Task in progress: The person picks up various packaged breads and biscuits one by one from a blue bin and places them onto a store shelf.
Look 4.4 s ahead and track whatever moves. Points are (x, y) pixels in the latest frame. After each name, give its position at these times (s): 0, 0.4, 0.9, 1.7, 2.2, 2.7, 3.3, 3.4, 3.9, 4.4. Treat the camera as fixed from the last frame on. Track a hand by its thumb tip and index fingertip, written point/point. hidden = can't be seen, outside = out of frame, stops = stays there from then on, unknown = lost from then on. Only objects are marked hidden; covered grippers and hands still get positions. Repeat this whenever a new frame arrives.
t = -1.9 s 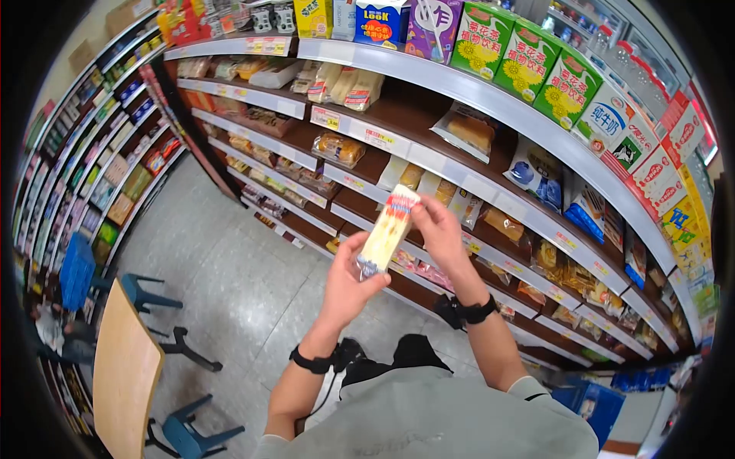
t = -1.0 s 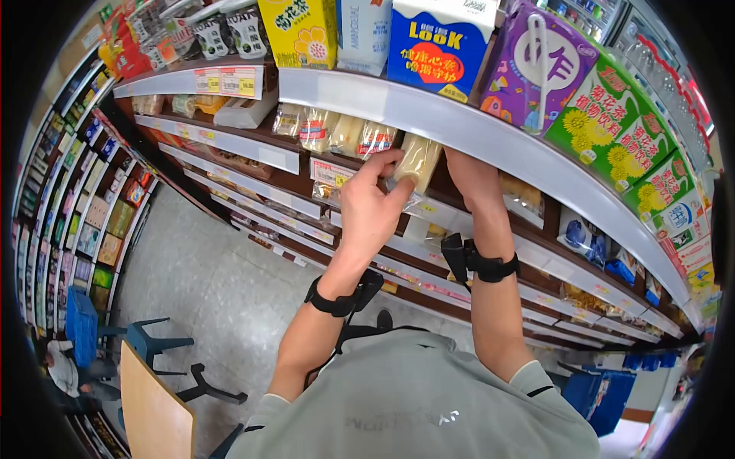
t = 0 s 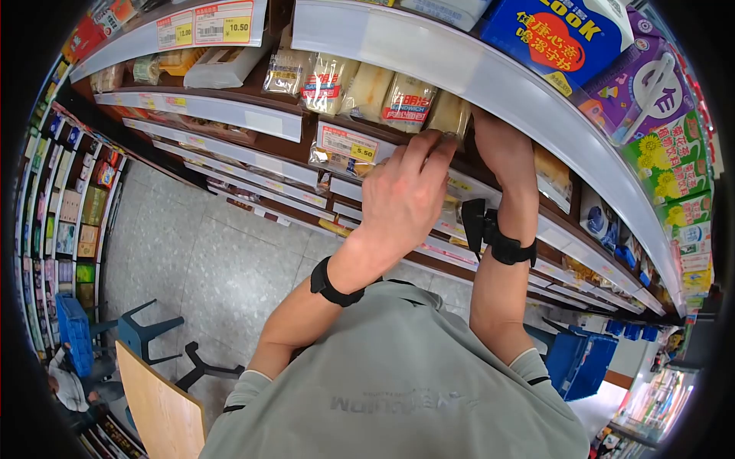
left hand: (438, 171)/(451, 142) (431, 172)/(442, 144) (426, 191)/(435, 164) (399, 319)/(405, 306) (439, 379)/(448, 368) (511, 419)/(521, 411) (557, 396)/(562, 392) (567, 396)/(570, 393) (585, 396)/(588, 394) (574, 368)/(567, 366)
right hand: (478, 113)/(476, 93) (474, 120)/(469, 97) (479, 107)/(479, 94) (441, 334)/(445, 315) (464, 383)/(470, 369) (526, 429)/(532, 420) (551, 419)/(551, 416) (562, 417)/(561, 414) (582, 405)/(581, 403) (587, 383)/(583, 381)

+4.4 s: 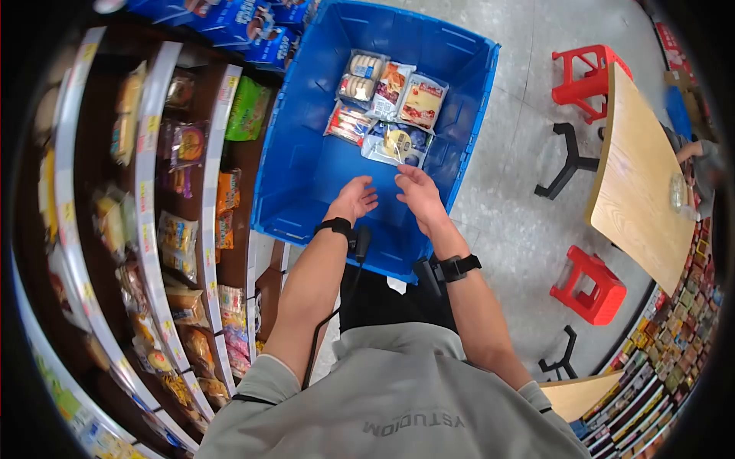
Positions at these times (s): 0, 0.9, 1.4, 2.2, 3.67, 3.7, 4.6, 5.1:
blueberry milk bread packet: (396, 145) (390, 140) (359, 156) (310, 313) outside outside (188, 458) outside
left hand: (370, 176)/(371, 181) (379, 150)/(379, 153) (343, 163)/(354, 153) (303, 327)/(295, 289) outside/(241, 452) outside/(239, 452) outside/(191, 450) outside
right hand: (396, 178)/(399, 171) (394, 159)/(396, 157) (404, 144)/(405, 137) (350, 254)/(340, 251) (228, 447)/(227, 445) (226, 447)/(226, 445) (197, 456)/(183, 443) outside/(188, 456)

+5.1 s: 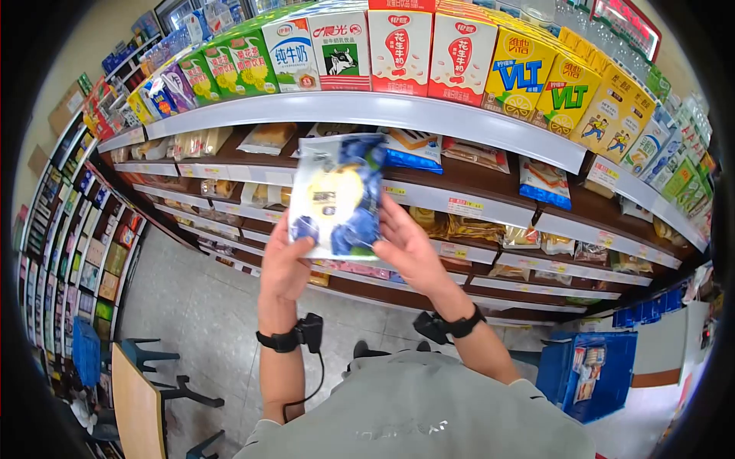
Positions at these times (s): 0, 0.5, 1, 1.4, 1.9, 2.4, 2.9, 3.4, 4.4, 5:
blueberry milk bread packet: (336, 197) (313, 142) (320, 137) (322, 137) (325, 137) (318, 136) stops
left hand: (314, 236)/(308, 202) (279, 154)/(283, 141) (296, 140)/(294, 121) (307, 145)/(303, 123) (304, 147)/(297, 129) (286, 196)/(282, 180) (400, 332)/(406, 322) (512, 408)/(518, 400) (589, 381)/(592, 379) (602, 375)/(598, 372)
right hand: (371, 245)/(379, 190) (321, 193)/(342, 156) (320, 187)/(352, 148) (319, 189)/(349, 149) (314, 194)/(348, 153) (347, 273)/(362, 237) (440, 356)/(451, 340) (521, 435)/(524, 427) (577, 406)/(574, 403) (607, 377)/(604, 373)

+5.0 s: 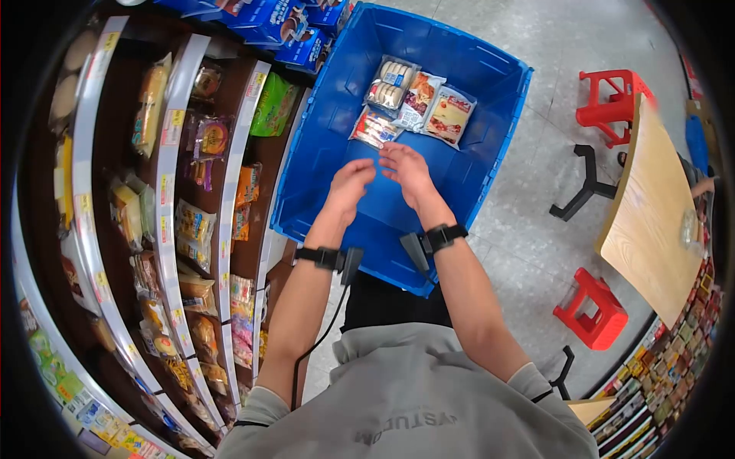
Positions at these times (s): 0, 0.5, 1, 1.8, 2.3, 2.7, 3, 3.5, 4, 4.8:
red and white striped cake packet: (376, 129) (376, 129) (376, 130) (372, 171) (338, 294) (257, 382) (227, 408) (176, 425) (155, 414) (152, 405)
left hand: (373, 171)/(371, 164) (364, 134)/(360, 142) (352, 133)/(361, 132) (343, 185)/(345, 192) (313, 321)/(308, 287) (252, 398)/(250, 377) (234, 418)/(226, 406) (186, 436)/(181, 428) (165, 422)/(158, 420) (165, 419)/(159, 421)
right hand: (389, 150)/(384, 145) (402, 141)/(406, 146) (394, 134)/(395, 134) (403, 148)/(381, 150) (364, 265)/(352, 252) (250, 372)/(253, 356) (230, 410)/(218, 395) (185, 423)/(168, 412) (156, 412)/(146, 407) (156, 407)/(151, 407)

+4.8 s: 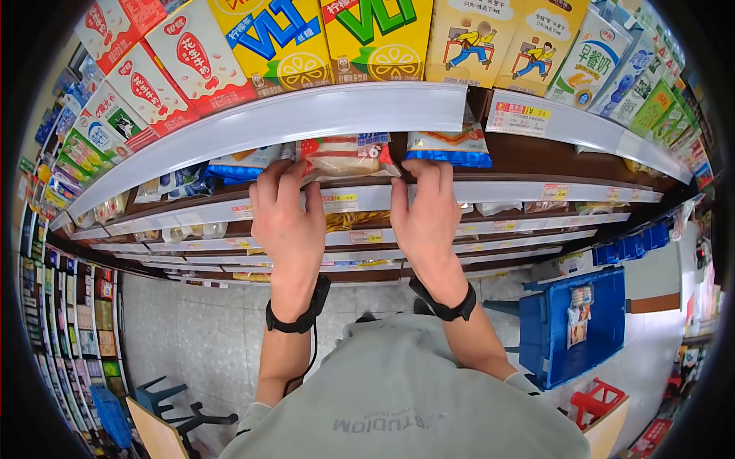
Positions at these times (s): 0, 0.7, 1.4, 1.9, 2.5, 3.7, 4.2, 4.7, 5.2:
3+2 red bean bread packet: (577, 333) (577, 333) (577, 333) (577, 333) (577, 333) (577, 333) (582, 334) (611, 356) (600, 369)
left hand: (311, 182)/(303, 163) (398, 260)/(401, 249) (447, 370)/(450, 359) (478, 392)/(484, 379) (578, 393)/(585, 383) (571, 326)/(566, 327) (579, 330)/(578, 330) (608, 346)/(608, 345) (594, 370)/(597, 355)
right hand: (402, 181)/(412, 165) (456, 252)/(454, 246) (483, 371)/(480, 365) (515, 389)/(517, 382) (586, 389)/(586, 384) (579, 346)/(574, 349) (588, 343)/(584, 342) (618, 370)/(615, 367) (617, 365)/(611, 357)

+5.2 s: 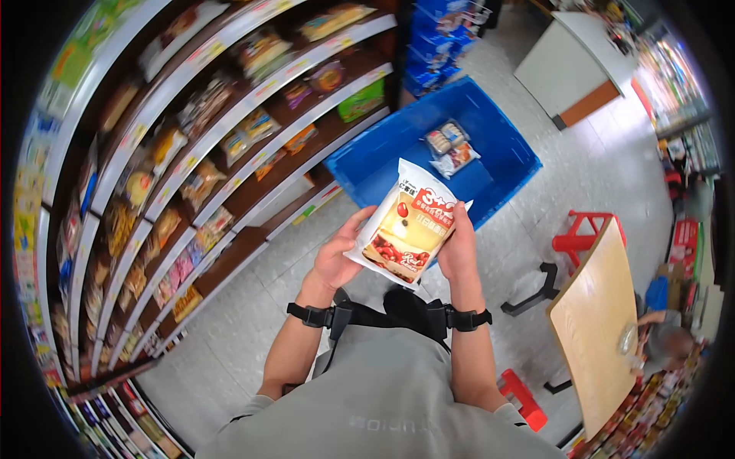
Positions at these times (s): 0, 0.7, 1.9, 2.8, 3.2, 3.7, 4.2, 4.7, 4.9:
3+2 red bean bread packet: (409, 225) (236, 274) (96, 165) (109, 123) (111, 121) stops
left hand: (352, 239)/(376, 208) (224, 304)/(226, 270) (92, 183)/(88, 169) (92, 140)/(94, 129) (97, 144)/(95, 129) (91, 179)/(83, 165) (131, 204)/(125, 193) (286, 180)/(289, 165) (368, 186)/(376, 171)
right hand: (461, 202)/(439, 194) (232, 233)/(237, 236) (108, 174)/(113, 135) (111, 127)/(119, 105) (115, 127)/(121, 105) (110, 123)/(113, 103) (252, 210)/(257, 199) (353, 191)/(356, 182) (405, 199)/(405, 194)

